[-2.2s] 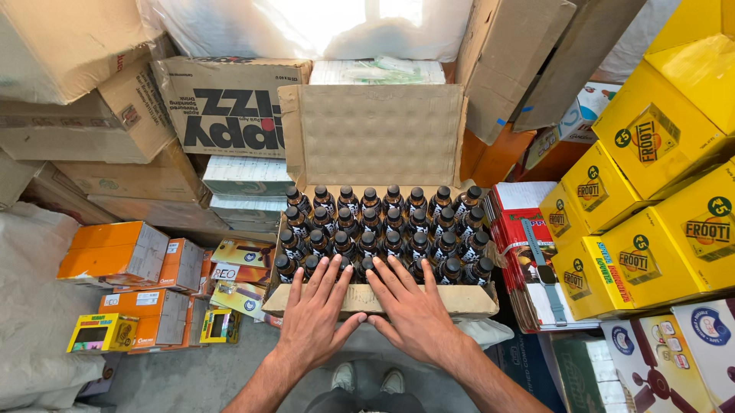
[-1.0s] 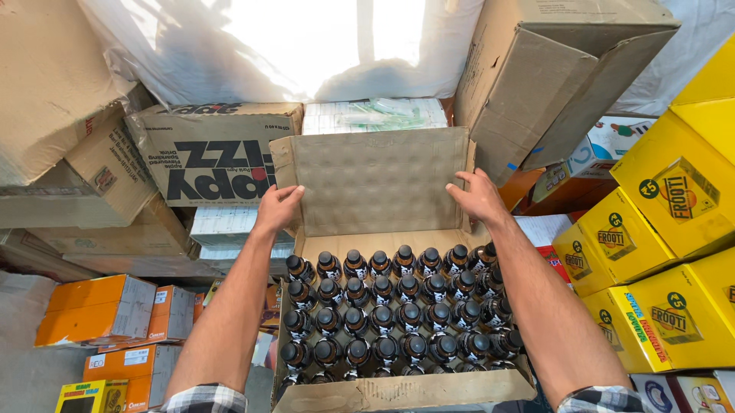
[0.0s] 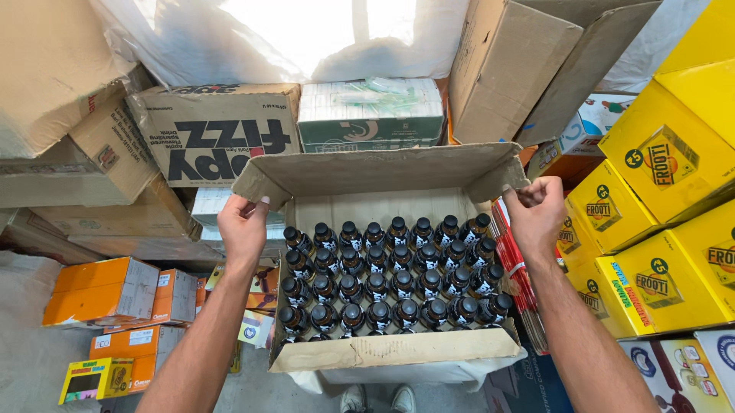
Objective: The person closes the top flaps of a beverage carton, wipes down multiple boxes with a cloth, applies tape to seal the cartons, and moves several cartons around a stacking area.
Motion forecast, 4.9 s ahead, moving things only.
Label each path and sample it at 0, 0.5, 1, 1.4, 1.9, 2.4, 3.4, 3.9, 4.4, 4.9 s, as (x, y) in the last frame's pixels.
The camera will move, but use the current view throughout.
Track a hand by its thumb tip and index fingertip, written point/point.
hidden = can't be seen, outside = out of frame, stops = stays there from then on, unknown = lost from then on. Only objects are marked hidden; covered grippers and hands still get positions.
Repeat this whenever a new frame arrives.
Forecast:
Appy Fizz cardboard carton of bottles: (393, 270) (394, 285) (395, 283) (395, 285) (394, 283) (394, 295) (390, 289) stops
left hand: (264, 203)/(260, 188) (249, 247)/(245, 230) (247, 261)/(247, 247) (253, 259)/(251, 243) (244, 258)/(245, 248) (255, 277)/(254, 257) (267, 332)/(273, 298) (206, 305)/(209, 266) (295, 269)/(264, 239) (275, 242)/(265, 219)
right hand: (509, 190)/(530, 190) (538, 231)/(538, 218) (493, 221)/(495, 212) (495, 216)/(492, 219) (500, 205)/(498, 200) (501, 224)/(498, 229) (524, 227)/(507, 212) (496, 224)/(499, 209) (482, 233)/(482, 225) (485, 232)/(486, 220)

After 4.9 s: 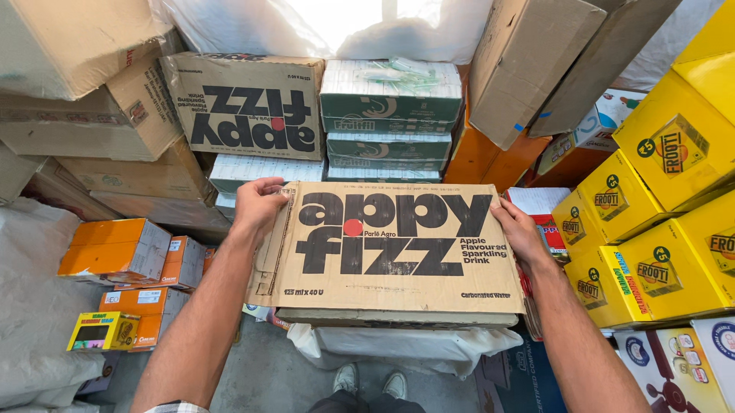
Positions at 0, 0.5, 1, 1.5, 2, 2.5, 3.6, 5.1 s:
left hand: (290, 201)/(283, 180) (323, 202)/(303, 194) (326, 211)/(306, 194) (409, 232)/(407, 194) (504, 265)/(503, 231) (519, 272)/(505, 245) (520, 274)/(506, 217) (493, 277)/(493, 241)
right hand: (492, 207)/(494, 199) (489, 214)/(488, 204) (486, 217)/(485, 204) (492, 218)/(492, 207) (513, 245)/(504, 235) (525, 269)/(520, 262) (506, 240)/(517, 227) (493, 267)/(495, 246)

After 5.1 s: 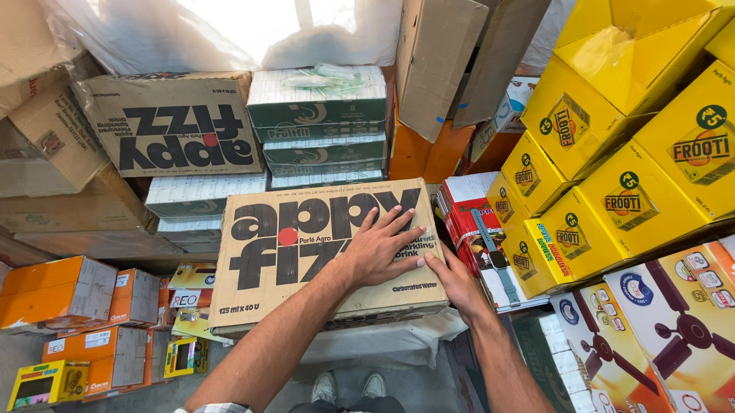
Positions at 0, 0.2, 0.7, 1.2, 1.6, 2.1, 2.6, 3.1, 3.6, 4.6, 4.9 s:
Appy Fizz cardboard carton of bottles: (330, 255) (329, 255) (326, 255) (335, 256) (333, 256) (333, 259) (332, 257) (334, 262) (332, 263) outside outside
left hand: (425, 263)/(425, 229) (426, 265)/(424, 230) (415, 262)/(417, 231) (286, 253)/(263, 223) (274, 261)/(229, 226) (252, 261)/(231, 236) (251, 267)/(231, 234) (247, 275)/(227, 243) (243, 274)/(223, 242) outside outside
right hand: (424, 254)/(428, 233) (426, 253)/(430, 228) (428, 255)/(423, 228) (406, 253)/(425, 213) (408, 255)/(427, 208) (413, 262)/(421, 212) (412, 258)/(421, 211) (415, 257)/(423, 209) (418, 255)/(425, 208) (46, 383)/(39, 321) outside

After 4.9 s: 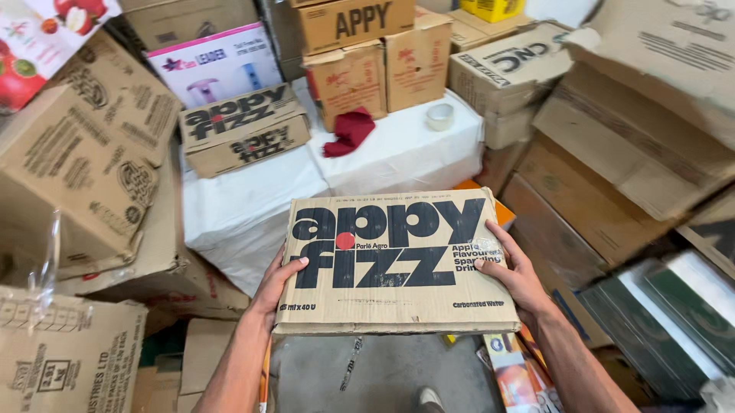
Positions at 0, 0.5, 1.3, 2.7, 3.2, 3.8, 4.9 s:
Appy Fizz cardboard carton of bottles: (393, 262) (275, 178) (231, 102) (228, 88) (231, 95) (232, 99) (227, 93)
dark red cloth: (349, 131) (349, 131) (349, 131) (349, 131) (349, 131) (349, 131) (339, 147)
left hand: (313, 260)/(302, 233) (205, 204)/(185, 197) (172, 113)/(163, 111) (180, 97)/(168, 99) (178, 103)/(169, 111) (177, 101)/(172, 117) (292, 107)/(291, 99)
right hand: (477, 265)/(487, 222) (328, 152)/(329, 125) (272, 82)/(277, 63) (260, 64)/(266, 53) (259, 65)/(265, 55) (269, 76)/(273, 65) (345, 150)/(341, 140)

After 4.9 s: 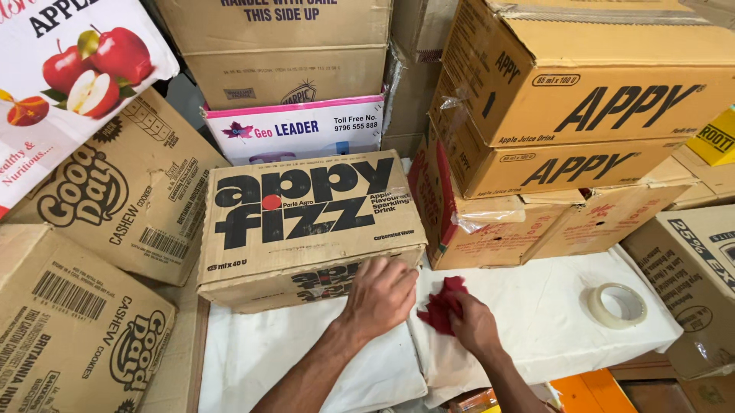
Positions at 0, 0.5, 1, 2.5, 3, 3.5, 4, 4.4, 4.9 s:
dark red cloth: (444, 305) (367, 191) (335, 193) (217, 232) (337, 241) (416, 262) (285, 299) (368, 294) (260, 329)
left hand: (413, 282)/(415, 271) (316, 277)/(314, 253) (314, 269)/(306, 251) (254, 276)/(250, 293) (234, 288)/(243, 260) (239, 285)/(242, 263) (239, 285)/(243, 264) (241, 284)/(243, 265) (238, 287)/(237, 270)
right hand: (455, 316)/(449, 293) (351, 199)/(345, 185) (319, 218)/(319, 203) (231, 254)/(214, 252) (298, 291)/(312, 255) (376, 285)/(402, 262) (289, 332)/(281, 311) (321, 313)/(360, 290) (255, 329)/(257, 330)

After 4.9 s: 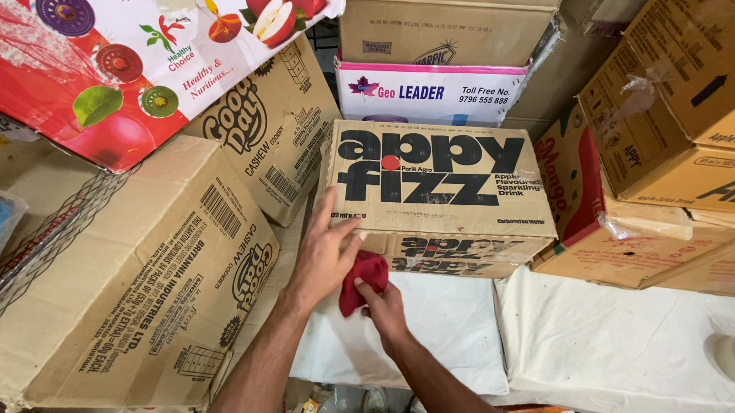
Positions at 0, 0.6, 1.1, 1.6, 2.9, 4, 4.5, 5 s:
dark red cloth: (363, 282) (341, 153) (326, 170) (491, 172) (570, 307) stops
roll of clear tape: (726, 356) hidden hidden hidden outside (648, 332) (549, 346) (477, 330)
left hand: (360, 237)/(359, 221) (353, 223)/(328, 200) (350, 225)/(330, 208) (343, 230)/(335, 204) (689, 382)/(690, 365) (614, 313)/(612, 299) (518, 314)/(518, 321) (442, 264)/(447, 277)
right hand: (359, 281)/(357, 283) (326, 164)/(329, 146) (321, 188)/(323, 174) (479, 198)/(473, 170) outside (661, 344)/(648, 343) (562, 357)/(555, 356) (476, 312)/(483, 330)

